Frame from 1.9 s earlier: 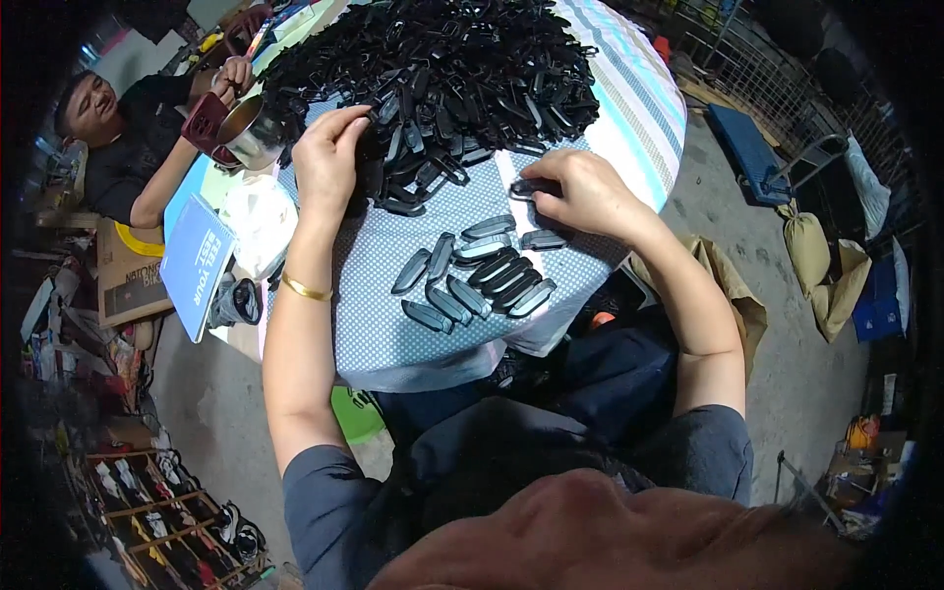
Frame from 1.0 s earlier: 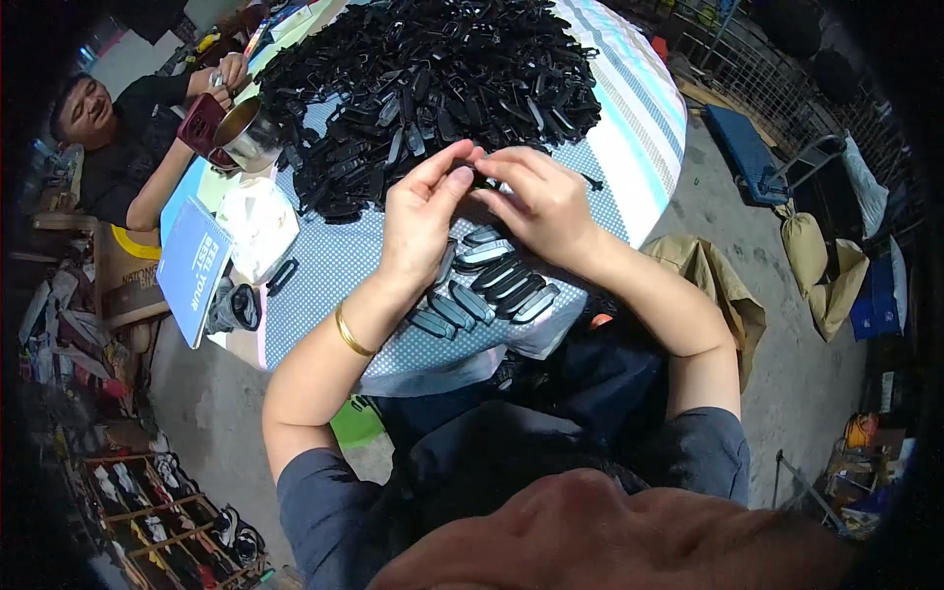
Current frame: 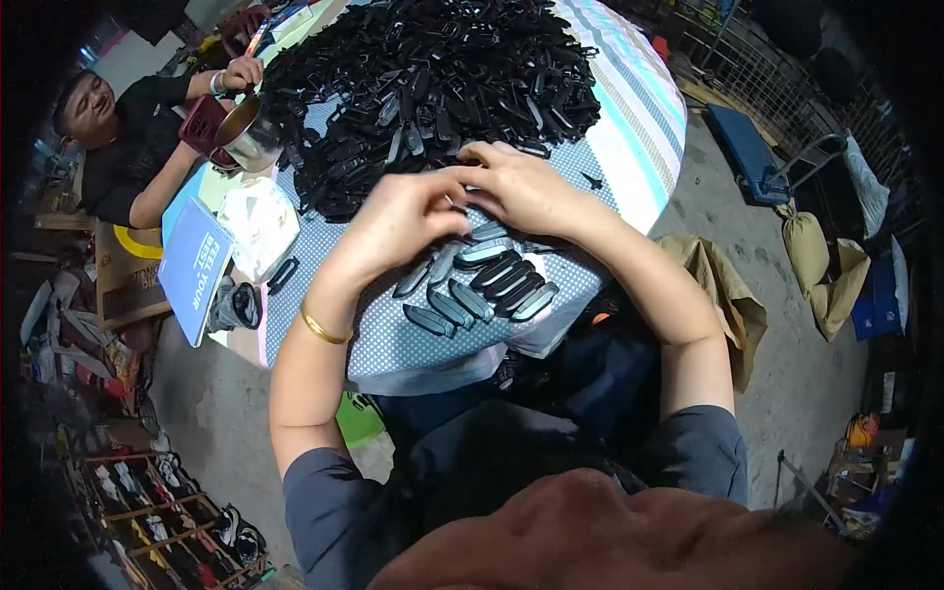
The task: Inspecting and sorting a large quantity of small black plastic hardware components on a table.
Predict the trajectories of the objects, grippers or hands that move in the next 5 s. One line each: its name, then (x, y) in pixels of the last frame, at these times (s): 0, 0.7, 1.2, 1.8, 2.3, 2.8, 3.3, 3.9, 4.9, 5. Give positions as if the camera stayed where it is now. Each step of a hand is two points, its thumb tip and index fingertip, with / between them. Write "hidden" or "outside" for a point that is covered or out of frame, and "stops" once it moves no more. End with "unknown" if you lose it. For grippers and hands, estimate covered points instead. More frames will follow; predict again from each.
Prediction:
black plastic clip: hidden (474, 170) (462, 164) (471, 154) (463, 156) (462, 166) (453, 265) stops
black plastic clip: hidden hidden hidden hidden hidden hidden hidden (442, 152) (462, 158) (464, 161)
left hand: (462, 227)/(455, 205) (434, 181)/(427, 167) (458, 177)/(454, 154) (455, 172)/(459, 151) (456, 163)/(458, 138) (437, 152)/(453, 135) (468, 244)/(464, 240) (445, 172)/(436, 148) (450, 162)/(456, 140) (446, 158)/(453, 139)
right hand: (469, 198)/(450, 167) (493, 177)/(488, 154) (489, 159)/(485, 149) (489, 145)/(479, 143) (469, 167)/(485, 155) (462, 186)/(466, 161) (514, 235)/(493, 239) (489, 162)/(484, 150) (468, 175)/(475, 152) (464, 178)/(474, 153)

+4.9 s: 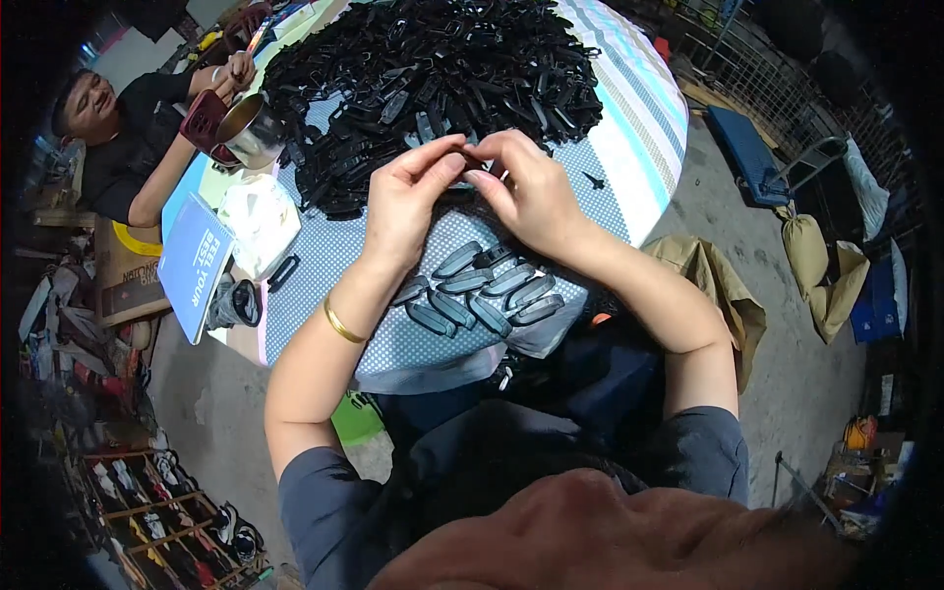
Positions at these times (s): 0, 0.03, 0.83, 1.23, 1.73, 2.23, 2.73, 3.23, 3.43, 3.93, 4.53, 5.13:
black plastic clip: (468, 156) (470, 160) (454, 245) (454, 245) (454, 245) (454, 245) (454, 245) hidden hidden hidden hidden hidden
black plastic clip: hidden hidden (484, 201) (520, 170) (490, 155) (478, 156) (481, 165) (483, 197) (504, 232) stops
black plastic clip: hidden hidden hidden hidden hidden hidden hidden hidden hidden (527, 157) (493, 152) (486, 160)
left hand: (456, 160)/(461, 139) (451, 156)/(458, 138) (461, 199)/(460, 187) (463, 172)/(475, 149) (470, 172)/(479, 143) (465, 167)/(469, 139) (456, 158)/(468, 139) (495, 210)/(495, 186) (493, 198)/(501, 182) (479, 181)/(482, 163) (481, 166)/(483, 140) (472, 158)/(480, 132)
right hand: (473, 174)/(480, 151) (469, 176)/(479, 152) (501, 210)/(489, 187) (518, 188)/(513, 158) (505, 167)/(496, 139) (487, 174)/(489, 146) (476, 193)/(480, 166) (545, 136)/(538, 122) (532, 152)/(535, 136) (542, 173)/(526, 139) (504, 167)/(497, 136) (488, 176)/(502, 151)

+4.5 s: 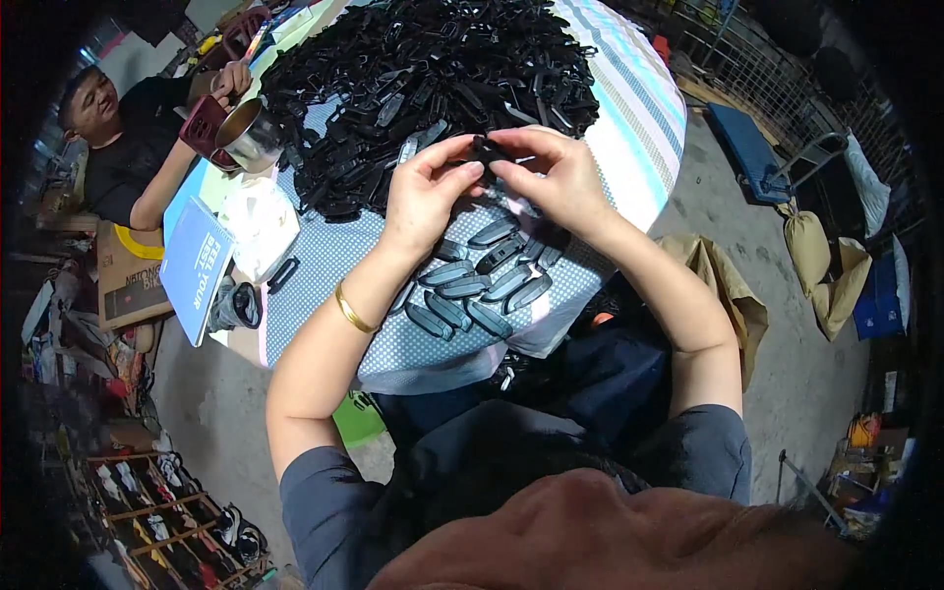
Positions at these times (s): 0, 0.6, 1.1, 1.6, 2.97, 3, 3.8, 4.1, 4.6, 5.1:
black plastic clip: (485, 153) (478, 161) (442, 254) stops
black plastic clip: hidden hidden hidden (532, 166) (477, 161) (477, 161) (477, 172) (494, 223) (491, 243) (491, 243)
left hand: (473, 167)/(475, 141) (463, 160)/(471, 134) (475, 178)/(478, 145) (441, 183)/(446, 158) (476, 175)/(468, 137) (477, 177)/(468, 138) (457, 168)/(469, 145) (501, 241)/(502, 213) (446, 181)/(446, 143) (444, 165)/(448, 143)
right hand: (496, 168)/(488, 137) (480, 178)/(494, 152) (507, 191)/(511, 156) (518, 186)/(509, 156) (482, 185)/(493, 162) (483, 185)/(494, 163) (479, 194)/(476, 162) (496, 168)/(481, 147) (461, 172)/(459, 149) (477, 141)/(474, 101)

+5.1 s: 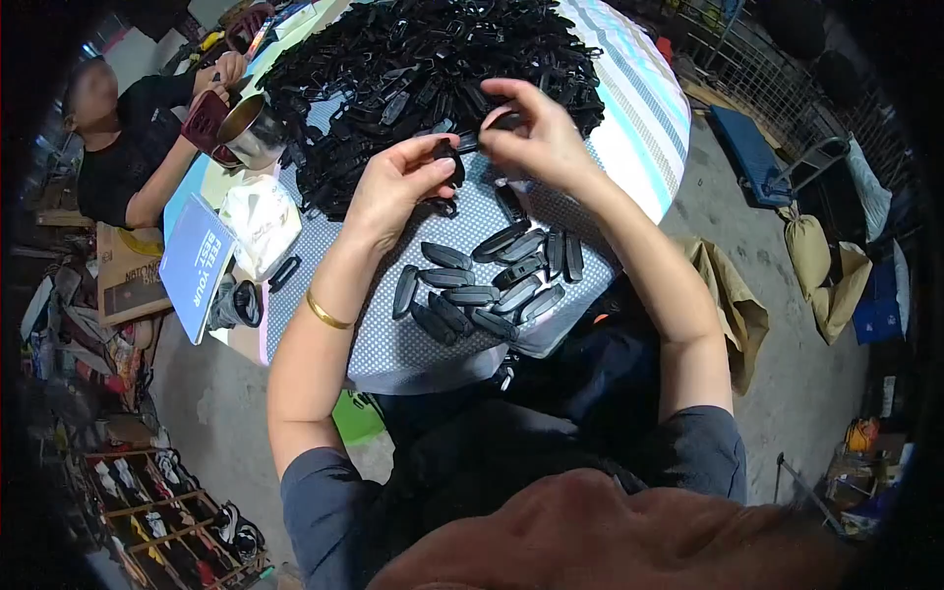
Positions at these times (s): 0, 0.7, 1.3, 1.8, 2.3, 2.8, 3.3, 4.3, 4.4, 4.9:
black plastic clip: (450, 162) (459, 150) (473, 169) (508, 217) hidden hidden hidden hidden hidden hidden
bunch of black plastic clips: (484, 288) (484, 288) (484, 288) (488, 290) (559, 332) hidden hidden hidden hidden hidden
blue patterned tablecloth: (386, 335) (386, 335) (386, 335) (386, 335) (386, 335) (456, 304) stops
left hand: (450, 163)/(454, 142) (451, 157)/(449, 129) (453, 167)/(466, 143) (429, 267)/(425, 215) (563, 354)/(545, 284) (434, 358)/(442, 329) (411, 395)/(405, 375) (356, 177)/(314, 134) (361, 145)/(323, 125) (435, 135)/(390, 121)
right hand: (484, 140)/(481, 100) (465, 164)/(465, 129) (469, 196)/(476, 170) (520, 228)/(493, 204) (570, 309)/(554, 273) (615, 336)/(611, 318) (585, 345)/(577, 327) (587, 486)/(577, 484) (516, 375)/(502, 350) (490, 196)/(479, 166)

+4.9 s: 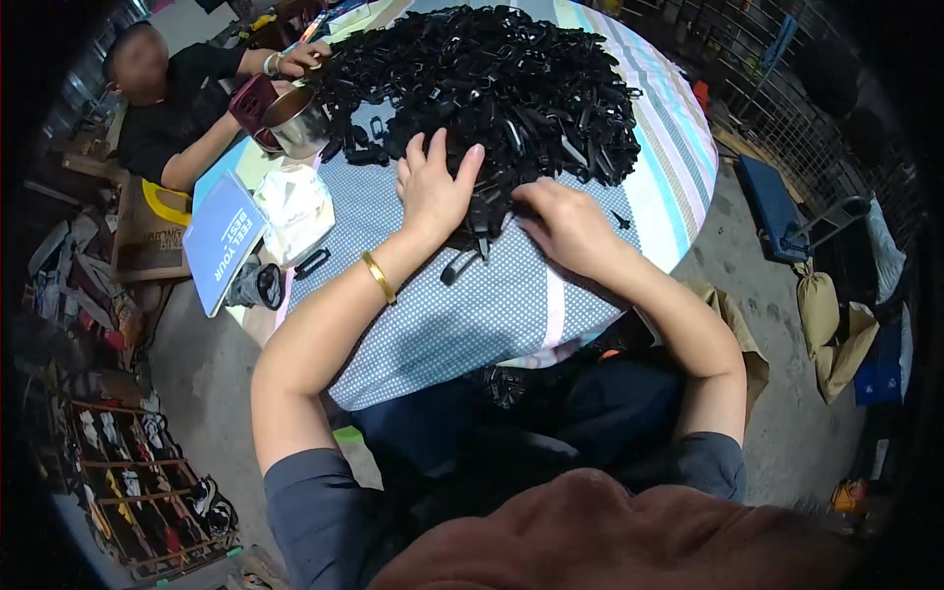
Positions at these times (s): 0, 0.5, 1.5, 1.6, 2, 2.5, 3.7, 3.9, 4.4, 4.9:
black plastic clip: hidden hidden hidden hidden (541, 246) (548, 231) (536, 218) (537, 223) (531, 261) (534, 297)
left hand: (477, 155)/(435, 134) (487, 183)/(489, 157) (491, 174)/(499, 154) (487, 171)/(494, 149) (471, 177)/(471, 155) (519, 241)/(521, 222) (527, 228)/(533, 205) (523, 224)/(534, 201) (530, 244)/(538, 233) (513, 203)/(519, 179)
right hand: (523, 221)/(516, 191) (568, 256)/(542, 217) (551, 251)/(545, 233) (555, 240)/(552, 225) (554, 252)/(551, 234) (567, 249)/(572, 229) (544, 242)/(556, 222) (534, 246)/(547, 220) (552, 258)/(549, 235) (560, 235)/(557, 219)

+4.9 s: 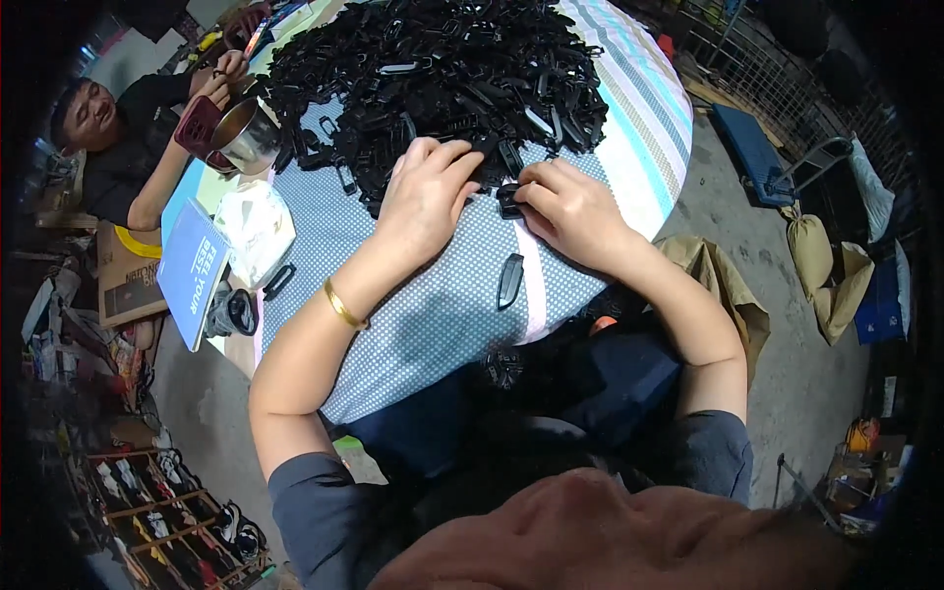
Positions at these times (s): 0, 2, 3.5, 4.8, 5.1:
black plastic clip: (509, 199) (499, 186) (488, 275) stops
black plastic clip: hidden hidden (508, 213) (496, 182) (496, 196)
left hand: (474, 184)/(477, 158) (484, 200)/(487, 166) (502, 225)/(494, 200) (479, 183)/(488, 157) (475, 186)/(495, 167)
right hand: (530, 211)/(524, 194) (513, 216)/(518, 188) (570, 185)/(544, 164) (500, 202)/(508, 185) (492, 227)/(495, 207)

